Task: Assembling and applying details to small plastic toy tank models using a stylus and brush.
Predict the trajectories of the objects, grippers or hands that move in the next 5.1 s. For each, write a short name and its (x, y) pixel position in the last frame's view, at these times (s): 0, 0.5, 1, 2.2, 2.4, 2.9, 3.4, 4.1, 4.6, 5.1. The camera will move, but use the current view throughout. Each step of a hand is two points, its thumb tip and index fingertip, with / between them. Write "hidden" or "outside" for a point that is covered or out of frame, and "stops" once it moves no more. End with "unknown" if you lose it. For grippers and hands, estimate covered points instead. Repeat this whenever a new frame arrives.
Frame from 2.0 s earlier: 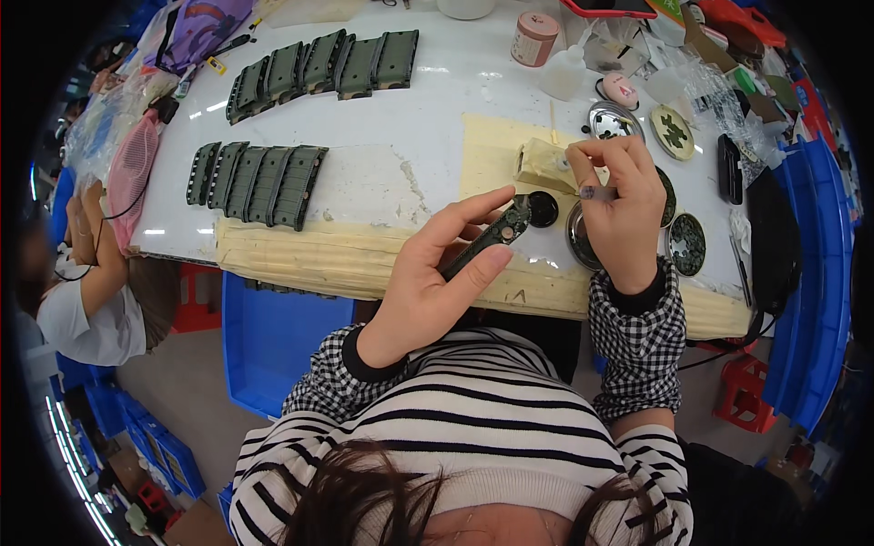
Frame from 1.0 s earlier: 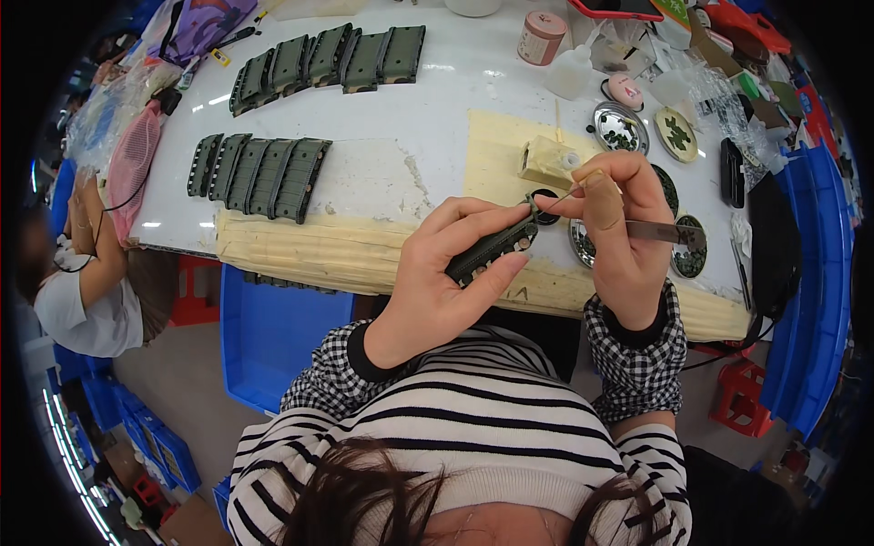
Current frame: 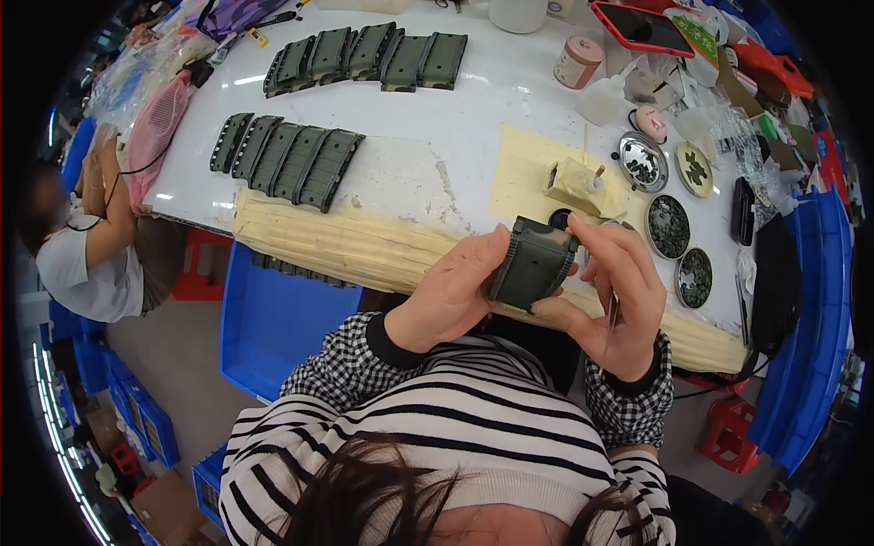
green camouflage toy tank hull: (531, 265) (522, 263) (255, 139) hidden hidden hidden (233, 142) stops
green camouflage toy tank hull: (276, 72) (276, 72) (276, 72) (276, 72) (281, 71) (318, 103) (530, 314) (492, 247) (506, 260) (543, 288)
metal tweezers: (615, 303) (626, 323) (646, 317) (637, 316) (668, 330) (715, 336) (608, 345) (678, 284) (659, 259) (634, 334)
left hand: (495, 223)/(553, 236) (498, 229)/(547, 224) (274, 142)/(243, 127) (279, 48)/(261, 44) (308, 51)/(284, 29) (307, 117)/(320, 64) (528, 348)/(551, 244) (508, 261)/(514, 216) (515, 260)/(528, 215) (538, 248)/(553, 278)
right hand: (544, 302)/(574, 219) (556, 296)/(598, 211) (595, 270)/(614, 223) (593, 266)/(605, 229) (634, 277)/(644, 242) (768, 374)/(699, 293) (539, 359)/(589, 334) (641, 265)/(638, 259) (632, 245)/(628, 242) (562, 313)/(574, 274)

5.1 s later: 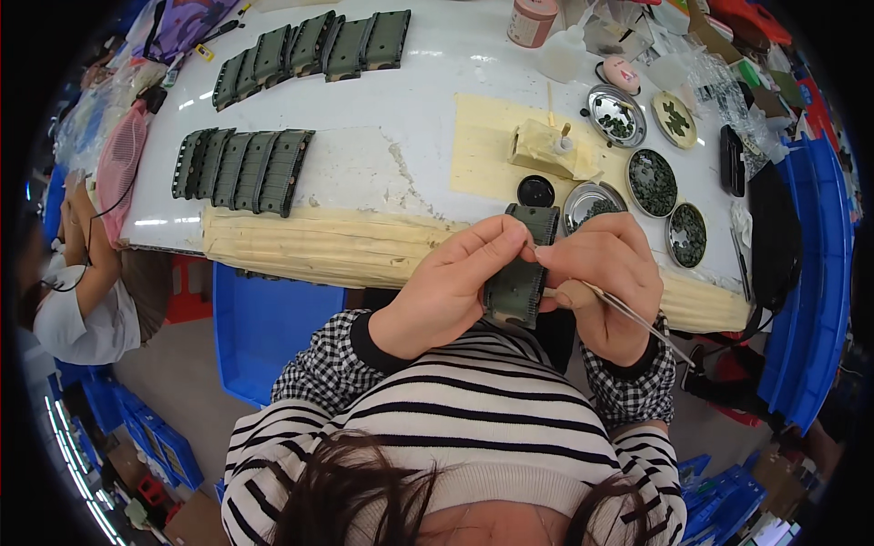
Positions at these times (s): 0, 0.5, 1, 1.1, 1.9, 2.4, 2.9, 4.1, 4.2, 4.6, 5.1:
green camouflage toy tank hull: (520, 265) (521, 267) (521, 265) (521, 265) (445, 233) (446, 220) (457, 223) (456, 226) (456, 226) (461, 220) (465, 221)
metal tweezers: (623, 308) (626, 258) (625, 258) (625, 258) (608, 212) (634, 263) (609, 271) (600, 290) (596, 298) (598, 304) (605, 309)
left hand: (506, 223)/(528, 254) (503, 222)/(515, 261) (502, 218)/(517, 260) (503, 220)/(518, 259) (451, 231)/(463, 185) (440, 210)/(451, 175) (452, 212)/(465, 185) (451, 214)/(465, 187) (453, 215)/(466, 188) (455, 207)/(473, 173) (457, 212)/(478, 175)
right hand: (539, 293)/(547, 248) (581, 251)/(554, 240) (578, 247)/(552, 239) (576, 244)/(551, 240) (559, 196)/(552, 188) (606, 240)/(561, 232) (572, 252)/(538, 240) (544, 262)/(531, 250) (542, 269)/(531, 253) (546, 280)/(536, 253) (543, 293)/(538, 261)

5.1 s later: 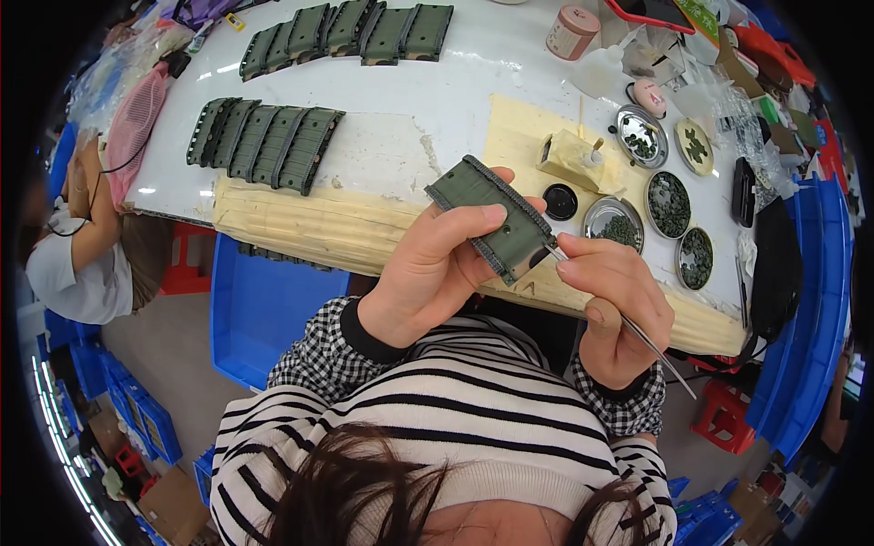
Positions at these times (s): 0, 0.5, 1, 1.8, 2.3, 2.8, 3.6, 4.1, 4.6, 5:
green camouflage toy tank hull: (492, 220) (499, 225) (498, 229) (473, 129) (480, 124) (483, 196) (524, 246) (521, 250) (527, 255) (546, 276)
metal tweezers: (624, 318) (627, 334) (624, 337) (680, 311) (679, 307) (667, 244) (672, 242) (660, 232) (670, 245) (646, 257)
left hand: (490, 209)/(510, 176) (497, 215)/(521, 183) (496, 218)/(516, 185) (410, 105)/(491, 127) (413, 106)/(493, 114) (489, 202)/(495, 152) (519, 216)/(533, 232) (515, 220)/(527, 240) (519, 218)/(534, 243) (542, 223)/(554, 259)
right hand: (565, 298)/(566, 265) (560, 332)/(567, 282) (561, 331)/(567, 288) (684, 332)/(634, 261) (678, 315)/(629, 256) (638, 226)/(629, 220) (642, 228)/(632, 226) (632, 217)/(622, 211) (649, 229)/(620, 226) (613, 246)/(582, 239)

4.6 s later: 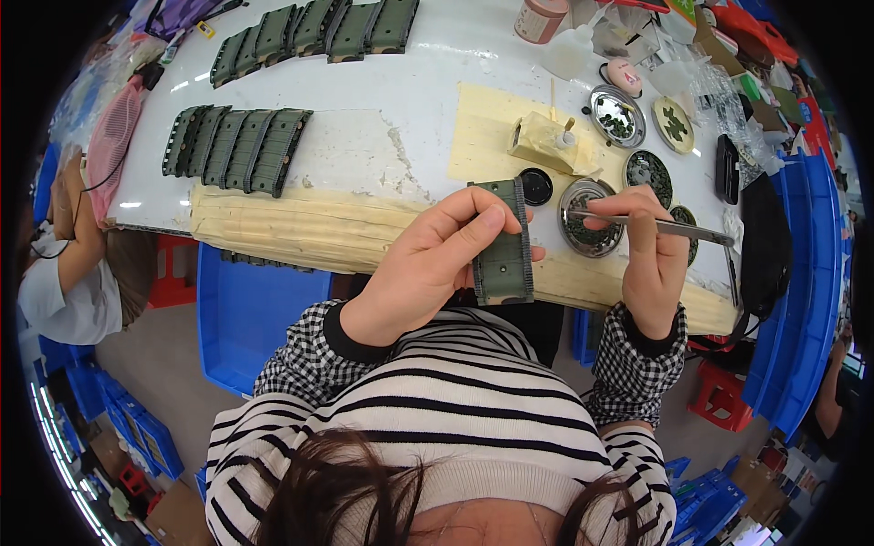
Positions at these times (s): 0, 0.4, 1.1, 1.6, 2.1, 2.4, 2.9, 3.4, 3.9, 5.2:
green camouflage toy tank hull: (501, 243) (522, 263) (512, 247) (493, 224) (448, 190) (443, 185) (453, 181) (453, 181) (465, 185) (463, 139)
metal tweezers: (651, 224) (625, 237) (558, 328) (657, 260) (608, 205) (616, 210) (599, 280) (594, 283) (569, 332) (633, 338)
left hand: (490, 206)/(508, 230) (513, 208)/(529, 245) (497, 199)/(522, 224) (478, 199)/(493, 154) (418, 168)/(431, 123) (407, 164)/(426, 125) (431, 167)/(427, 125) (434, 169)/(427, 126) (435, 172)/(441, 115) (385, 103)/(459, 128)
right hand: (628, 209)/(597, 207) (589, 228)/(556, 223) (507, 296)/(521, 245) (608, 223)/(585, 213) (562, 186)/(551, 181) (578, 188)/(561, 182) (554, 254)/(522, 232) (539, 258)/(519, 232) (497, 322)/(508, 263) (635, 360)/(591, 270)

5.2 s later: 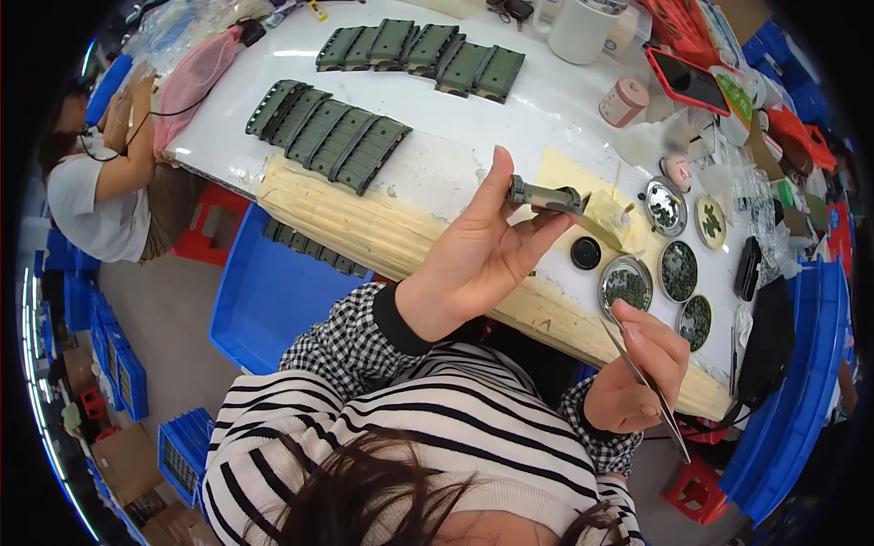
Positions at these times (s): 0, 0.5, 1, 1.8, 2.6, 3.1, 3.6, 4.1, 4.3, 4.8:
green camouflage toy tank hull: (546, 198) (535, 173) (563, 234) (551, 309) (544, 275) (556, 301) (545, 298) (552, 288) (556, 292) (558, 295)
metal tweezers: (647, 386) (635, 381) (637, 334) (705, 363) (690, 259) (590, 361) (600, 368) (610, 343) (603, 342) (585, 349)
left hand: (494, 148)/(542, 186) (489, 134)/(538, 172) (504, 184)/(555, 205) (521, 320)/(557, 295) (545, 287)/(552, 214) (561, 283)/(574, 299) (548, 272)/(564, 289) (554, 297)/(565, 221) (551, 305)/(566, 236) (555, 310)/(573, 244)
right hand: (646, 403)/(624, 327) (634, 407)/(614, 318) (575, 309)/(632, 303) (724, 301)/(719, 283) (695, 258)/(698, 256) (579, 297)/(595, 286) (572, 301)/(579, 286) (604, 279)/(619, 270) (600, 281)/(616, 270) (608, 306)/(611, 272)

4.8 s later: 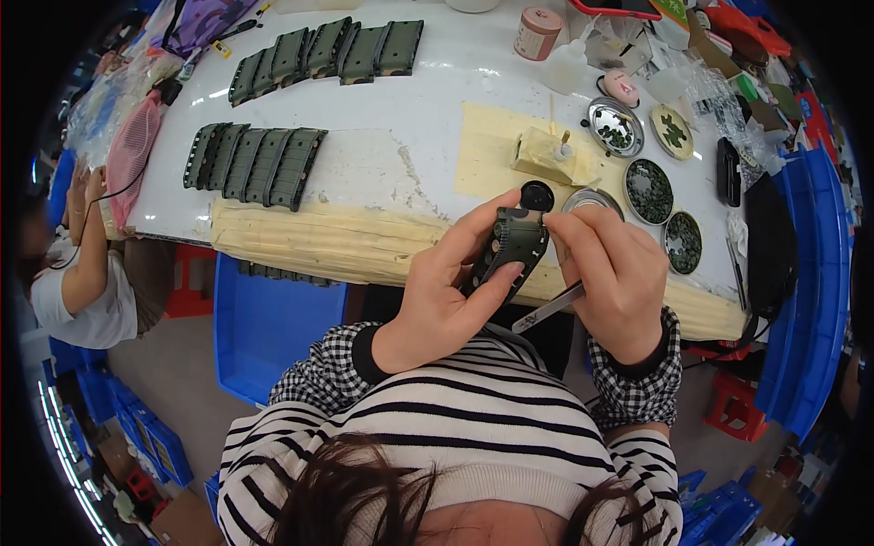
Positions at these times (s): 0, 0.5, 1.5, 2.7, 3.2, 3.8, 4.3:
green camouflage toy tank hull: (511, 253) (506, 243) (495, 250) (477, 252) (498, 257) (484, 251) (488, 252)
metal tweezers: (557, 303) (613, 304) (696, 247) (711, 262) (619, 275) (564, 326) (555, 331)
left hand: (514, 269)/(512, 194) (513, 252)/(504, 178) (501, 252)/(498, 185) (490, 253)/(506, 254) (510, 246)/(528, 247) (495, 235)/(504, 255) (507, 247)/(511, 261)
right hand: (572, 249)/(562, 213) (591, 237)/(598, 209) (686, 238)/(689, 236) (695, 237)/(697, 224) (538, 258)/(543, 244) (527, 256)/(521, 233) (532, 260)/(538, 250)

